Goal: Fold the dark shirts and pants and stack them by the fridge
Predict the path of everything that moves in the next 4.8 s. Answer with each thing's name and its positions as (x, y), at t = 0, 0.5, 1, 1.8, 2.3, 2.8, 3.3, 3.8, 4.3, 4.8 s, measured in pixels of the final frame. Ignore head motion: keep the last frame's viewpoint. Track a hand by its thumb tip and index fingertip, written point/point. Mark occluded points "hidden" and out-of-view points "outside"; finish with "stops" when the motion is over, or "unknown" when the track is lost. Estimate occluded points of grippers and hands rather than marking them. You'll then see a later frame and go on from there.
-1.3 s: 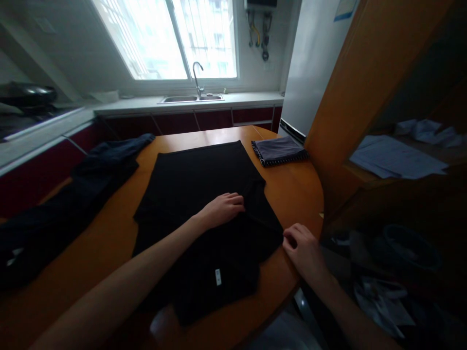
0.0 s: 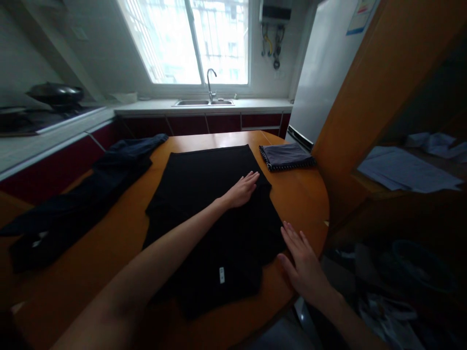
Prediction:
left hand: (255, 186)/(260, 175) (178, 201)/(185, 188) (178, 207)/(175, 197) (190, 213)/(186, 200) (193, 216)/(187, 202) (189, 214)/(183, 201) (208, 300)/(218, 252) (194, 272)/(202, 255) (205, 261)/(209, 252) (205, 258)/(209, 253)
right hand: (281, 252)/(280, 226) (258, 189)/(257, 179) (254, 193)/(258, 183) (243, 204)/(245, 191) (248, 198)/(254, 186) (252, 194)/(257, 184) (240, 283)/(222, 252) (247, 252)/(241, 245) (234, 253)/(231, 251) (236, 251)/(235, 252)

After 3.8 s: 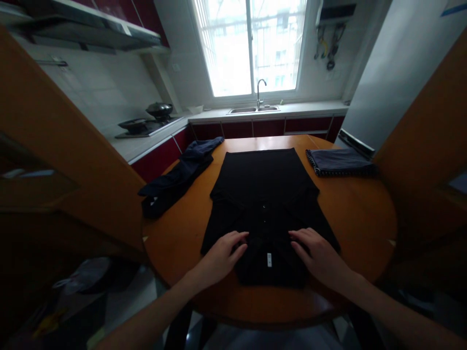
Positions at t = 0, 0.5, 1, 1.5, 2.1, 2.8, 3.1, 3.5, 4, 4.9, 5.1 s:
left hand: (246, 247)/(251, 236) (255, 241)/(256, 235) (254, 239)/(257, 236) (253, 238)/(256, 238) (254, 238)/(254, 241) (253, 302)/(260, 245) (248, 308)/(258, 245) (243, 300)/(260, 250) (235, 282)/(257, 251) (241, 264)/(257, 252) (245, 242)/(246, 248)
right hand: (293, 244)/(286, 237) (279, 242)/(276, 240) (281, 241)/(279, 242) (285, 236)/(282, 243) (285, 244)/(279, 244) (293, 299)/(280, 247) (298, 304)/(280, 248) (299, 306)/(278, 250) (304, 299)/(281, 250) (300, 263)/(285, 254) (293, 244)/(289, 246)

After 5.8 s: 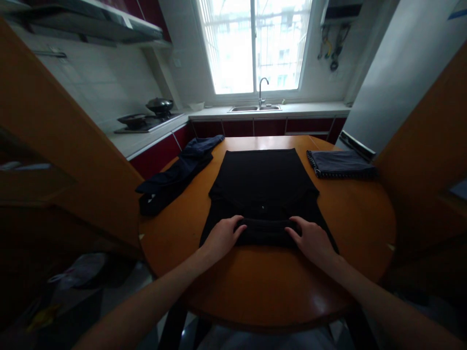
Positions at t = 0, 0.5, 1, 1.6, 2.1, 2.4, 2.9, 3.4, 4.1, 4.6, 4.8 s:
left hand: (244, 226)/(245, 220) (266, 265)/(268, 231) (261, 259)/(263, 231) (246, 241)/(253, 231) (239, 273)/(257, 251) (244, 246)/(248, 246) (245, 234)/(245, 229) (264, 269)/(267, 236) (240, 264)/(236, 232) (242, 229)/(243, 222) (242, 227)/(245, 219)
right hand: (289, 228)/(290, 221) (277, 247)/(269, 227) (277, 258)/(270, 234) (294, 238)/(288, 229) (298, 270)/(288, 266) (291, 243)/(285, 240) (292, 237)/(291, 233) (275, 262)/(265, 236) (294, 256)/(290, 230) (294, 232)/(291, 220) (293, 232)/(291, 221)

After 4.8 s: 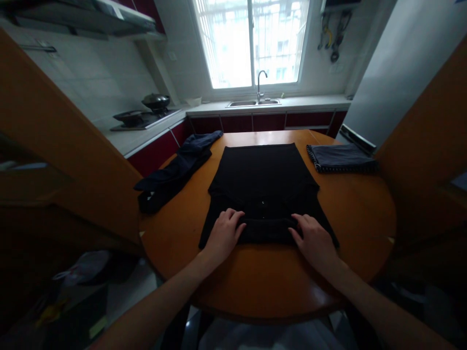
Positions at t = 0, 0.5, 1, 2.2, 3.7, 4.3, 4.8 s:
left hand: (242, 223)/(245, 214) (270, 263)/(270, 228) (247, 256)/(248, 228) (197, 257)/(212, 249) (212, 249)/(229, 243) (224, 236)/(235, 233) (230, 208)/(230, 211)
right hand: (293, 226)/(291, 216) (274, 257)/(268, 228) (297, 255)/(297, 227) (339, 253)/(325, 241) (316, 247)/(301, 240) (305, 235)/(294, 234) (294, 206)/(293, 210)

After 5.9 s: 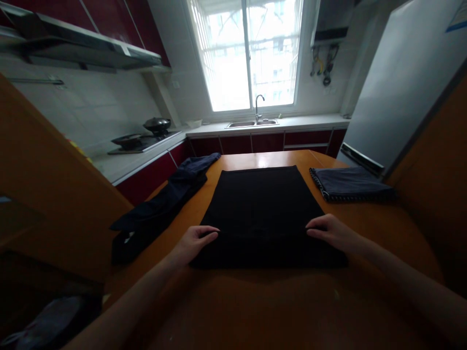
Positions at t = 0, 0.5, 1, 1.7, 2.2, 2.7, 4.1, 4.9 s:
black polo shirt: (263, 218) (261, 206) (261, 202) (261, 201) (261, 199) (262, 201) (266, 246) (271, 245)
left hand: (220, 234)/(221, 233) (229, 203)/(227, 206) (233, 196)/(230, 199) (233, 190)/(230, 192) (260, 202)/(263, 191) (225, 209)/(221, 199) (225, 229)/(222, 228) (243, 235)/(246, 221)
right hand: (306, 232)/(306, 237) (288, 199)/(292, 204) (286, 194)/(289, 198) (286, 187)/(286, 190) (262, 204)/(260, 192) (295, 203)/(296, 193) (303, 215)/(303, 220) (299, 223)/(298, 216)

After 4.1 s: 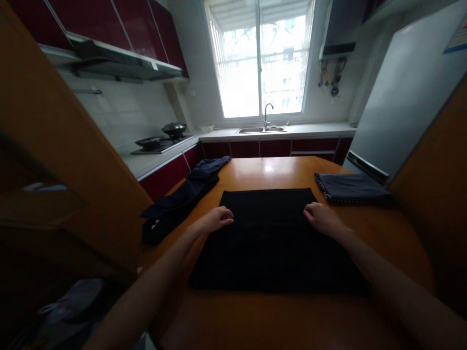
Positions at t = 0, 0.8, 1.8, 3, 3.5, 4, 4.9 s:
left hand: (236, 221)/(233, 221) (251, 226)/(255, 215) (260, 261)/(262, 238) (209, 300)/(220, 276) (198, 288)/(211, 274) (247, 263)/(256, 247) (275, 254)/(278, 235)
right hand: (306, 213)/(306, 218) (302, 220)/(301, 214) (290, 256)/(286, 232) (329, 294)/(316, 266) (342, 291)/(324, 265) (301, 273)/(283, 249) (280, 252)/(276, 232)

